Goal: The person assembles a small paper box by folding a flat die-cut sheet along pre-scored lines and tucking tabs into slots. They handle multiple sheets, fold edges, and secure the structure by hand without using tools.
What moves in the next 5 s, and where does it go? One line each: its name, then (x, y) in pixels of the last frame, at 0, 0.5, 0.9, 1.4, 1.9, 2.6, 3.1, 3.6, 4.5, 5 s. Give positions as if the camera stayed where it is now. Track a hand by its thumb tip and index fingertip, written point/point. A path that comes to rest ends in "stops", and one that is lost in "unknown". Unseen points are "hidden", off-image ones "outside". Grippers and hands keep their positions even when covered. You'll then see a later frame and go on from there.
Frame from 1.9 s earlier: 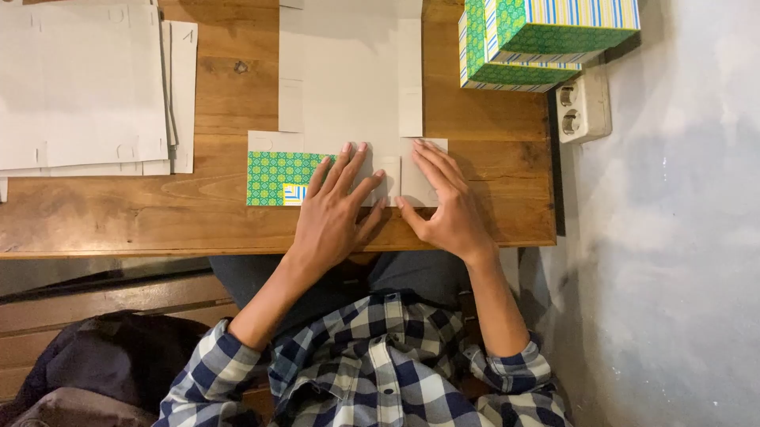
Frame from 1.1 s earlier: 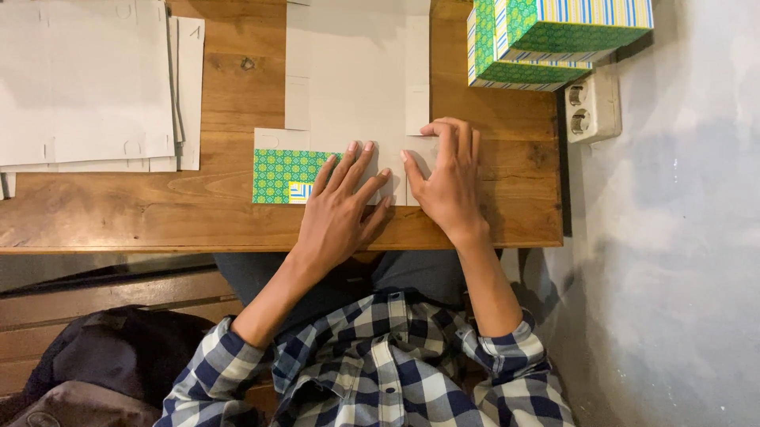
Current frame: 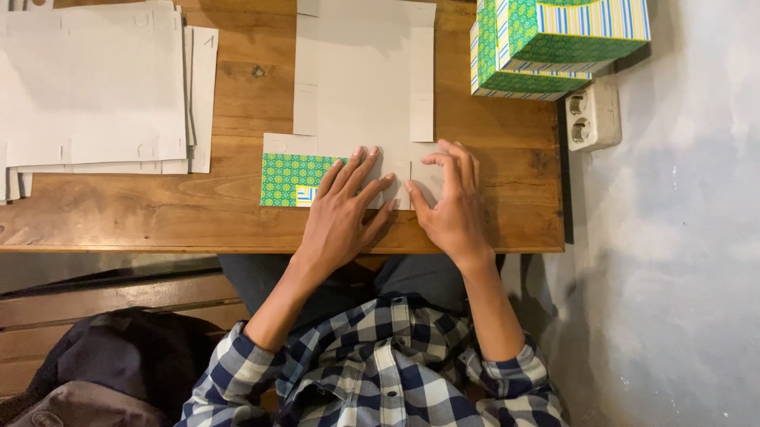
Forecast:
die-cut paper box sheet with green patterned side: (363, 114) (359, 111) (357, 118) (360, 119) (357, 118) stops
left hand: (395, 202)/(394, 179) (320, 191)/(266, 153) (313, 204)/(256, 175) (329, 194)/(307, 152) (308, 171)/(299, 162) (259, 204)/(283, 184) (339, 228)/(339, 200) (315, 206)/(309, 180) (311, 206)/(298, 150) (310, 178)/(296, 143)
right hand: (407, 184)/(425, 164) (394, 179)/(391, 176) (332, 214)/(329, 169) (334, 213)/(327, 169) (338, 214)/(328, 171) (336, 215)/(319, 173) (335, 228)/(352, 163) (336, 224)/(341, 175) stops

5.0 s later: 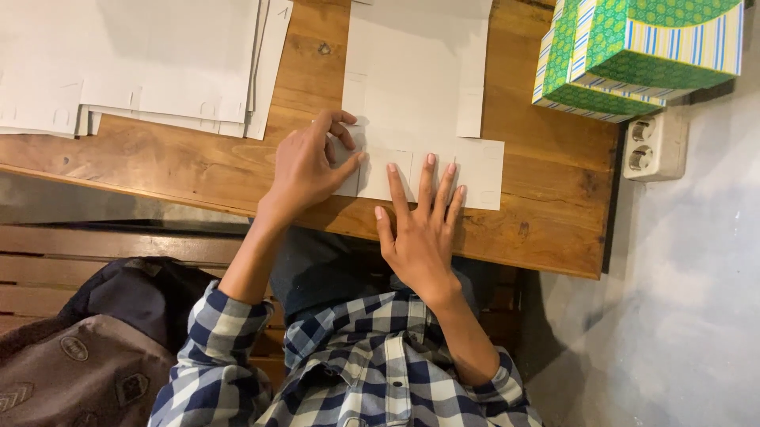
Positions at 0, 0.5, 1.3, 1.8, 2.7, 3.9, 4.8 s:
die-cut paper box sheet with green patterned side: (412, 111) (412, 109) (412, 111) (413, 111) (414, 111) (415, 124) (406, 152)
left hand: (358, 162)/(352, 125) (357, 170)/(353, 126) (358, 175)/(354, 133) (359, 171)/(356, 135) (360, 174)/(357, 141) (340, 224)/(361, 224) (386, 248)/(413, 255)
right hand: (377, 210)/(389, 165) (378, 210)/(390, 165) (379, 209)/(390, 165) (378, 210)/(390, 165) (379, 210)/(392, 166) (511, 207)/(512, 198) (505, 143)/(502, 133)

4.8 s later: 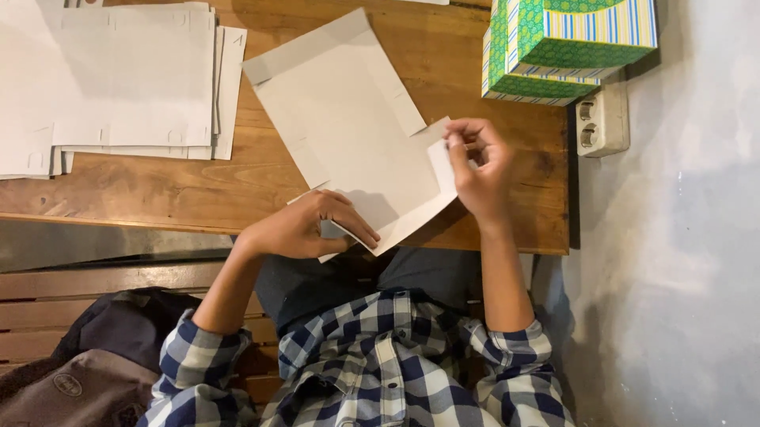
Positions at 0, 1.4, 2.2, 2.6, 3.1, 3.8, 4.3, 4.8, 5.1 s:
die-cut paper box sheet with green patterned side: (360, 154) (381, 164) (370, 151) (366, 146) (366, 148) (363, 149) (362, 148) (375, 159) (373, 165)
left hand: (352, 246)/(378, 249) (443, 219)/(453, 208) (425, 193)/(440, 180) (443, 190)/(453, 186) (438, 187)/(451, 185) (437, 187)/(451, 183) (441, 194)/(454, 189) (453, 253)/(467, 217) (447, 245)/(462, 212)
right hand: (452, 135)/(448, 126) (477, 251)/(484, 230) (460, 234)/(454, 229) (458, 217)/(453, 213) (459, 216)/(455, 212) (461, 220)/(457, 214) (462, 219)/(458, 217) (513, 215)/(516, 196) (474, 198)/(493, 171)

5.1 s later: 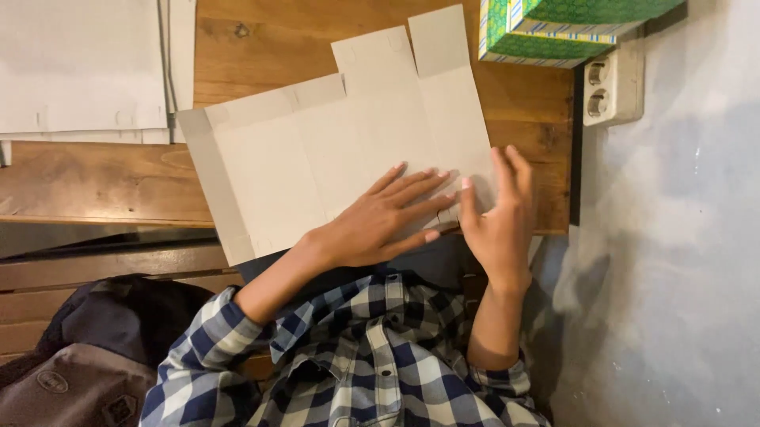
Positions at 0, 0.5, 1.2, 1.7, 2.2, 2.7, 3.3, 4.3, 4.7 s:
die-cut paper box sheet with green patterned side: (356, 148) (356, 147) (346, 148) (342, 151) (343, 148) (344, 142) (354, 145) (274, 160) (270, 158)
left hand: (440, 239)/(457, 200) (370, 197)/(372, 147) (353, 194)/(330, 125) (344, 193)/(324, 121) (347, 194)/(337, 130) (351, 195)/(340, 132) (351, 192)/(343, 130) (265, 184)/(268, 119) (214, 178)/(197, 114)
right hand: (471, 184)/(493, 152) (585, 346)/(559, 320) (462, 169)/(497, 140) (455, 167)/(492, 142) (456, 169)/(484, 148) (455, 166)/(446, 142) (478, 132)/(420, 121) (301, 186)/(307, 134) (300, 191)/(306, 142)

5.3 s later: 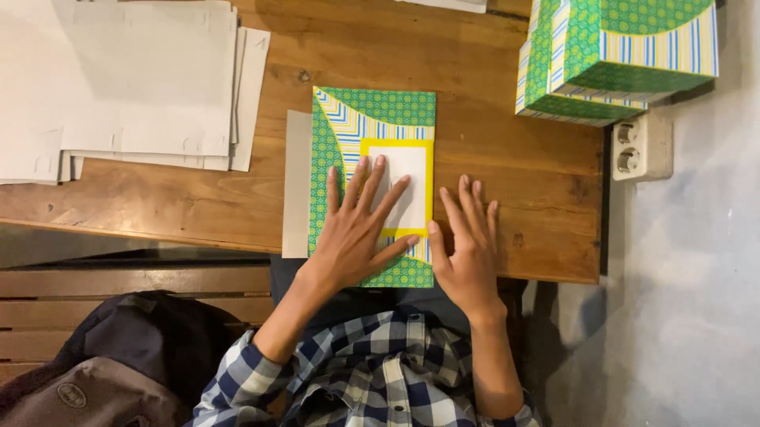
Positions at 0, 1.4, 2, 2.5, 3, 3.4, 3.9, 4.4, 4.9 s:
die-cut paper box sheet with green patterned side: (366, 187) (390, 190) (385, 190) (384, 191) (384, 186) (382, 187) (382, 185) (385, 186) (385, 193)
left hand: (421, 241)/(408, 180) (441, 242)/(442, 188) (438, 239)/(441, 182) (433, 241)/(440, 186) (435, 234)/(432, 187) (434, 234)/(430, 186) (434, 234)/(436, 178) (433, 235)/(431, 188) (382, 208)/(361, 158)
right hand: (431, 224)/(440, 188) (448, 147)/(483, 150) (448, 228)/(454, 195) (425, 244)/(447, 196) (419, 176)/(441, 136) (426, 186)/(445, 147) (426, 255)/(446, 207) (422, 183)/(440, 146) (429, 196)/(446, 157)

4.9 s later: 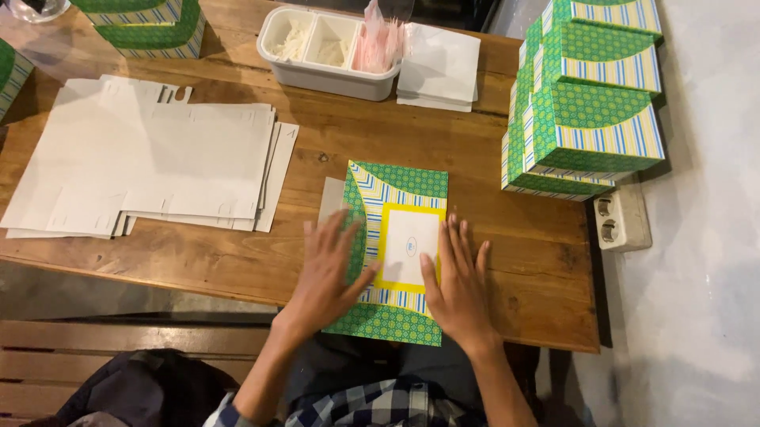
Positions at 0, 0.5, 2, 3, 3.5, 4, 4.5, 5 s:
die-cut paper box sheet with green patterned side: (385, 251) (374, 250) (356, 246) (352, 243) (351, 244) (413, 240) (416, 247) (398, 247)
left hand: (381, 265)/(365, 222) (336, 268)/(310, 229) (346, 216)/(312, 192) (327, 175)/(326, 165) (342, 160)/(340, 173) (416, 219)/(443, 213) (328, 280)/(284, 245) (301, 288)/(281, 261)
right hand: (422, 254)/(439, 222) (389, 274)/(410, 234) (364, 272)/(390, 231) (365, 275)/(391, 231) (373, 272)/(391, 234) (497, 275)/(483, 250) (536, 295)/(533, 267) (368, 285)/(370, 248)

